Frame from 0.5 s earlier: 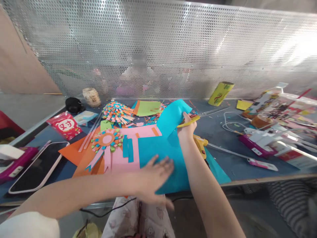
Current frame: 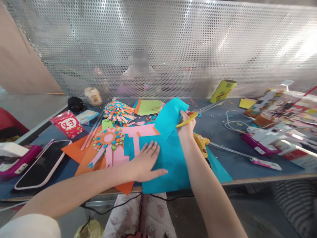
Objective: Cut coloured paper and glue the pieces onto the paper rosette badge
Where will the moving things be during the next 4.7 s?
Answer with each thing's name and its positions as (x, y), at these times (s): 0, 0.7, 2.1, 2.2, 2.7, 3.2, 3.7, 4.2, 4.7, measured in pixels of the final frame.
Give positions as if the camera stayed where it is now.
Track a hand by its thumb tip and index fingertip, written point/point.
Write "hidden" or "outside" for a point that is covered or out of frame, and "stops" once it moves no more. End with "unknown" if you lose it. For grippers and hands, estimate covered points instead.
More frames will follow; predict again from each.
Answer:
yellow-handled scissors: (196, 114) (193, 113) (155, 132) stops
small teal paper piece: (169, 116) (168, 117) (117, 105) (118, 106) (125, 113) (126, 112) (125, 112) (128, 113) (129, 116)
left hand: (168, 175)/(160, 148) (168, 191)/(173, 170) (109, 108)/(107, 113) (108, 108)/(107, 111) (114, 113)/(112, 121) (114, 114)/(112, 120) (114, 113)/(113, 120) (118, 115)/(116, 121) (119, 116)/(116, 124)
right hand: (182, 110)/(188, 115) (178, 109)/(185, 111) (145, 135)/(152, 136) (145, 135)/(152, 136) (144, 136)/(151, 137) (144, 134)/(152, 138) stops

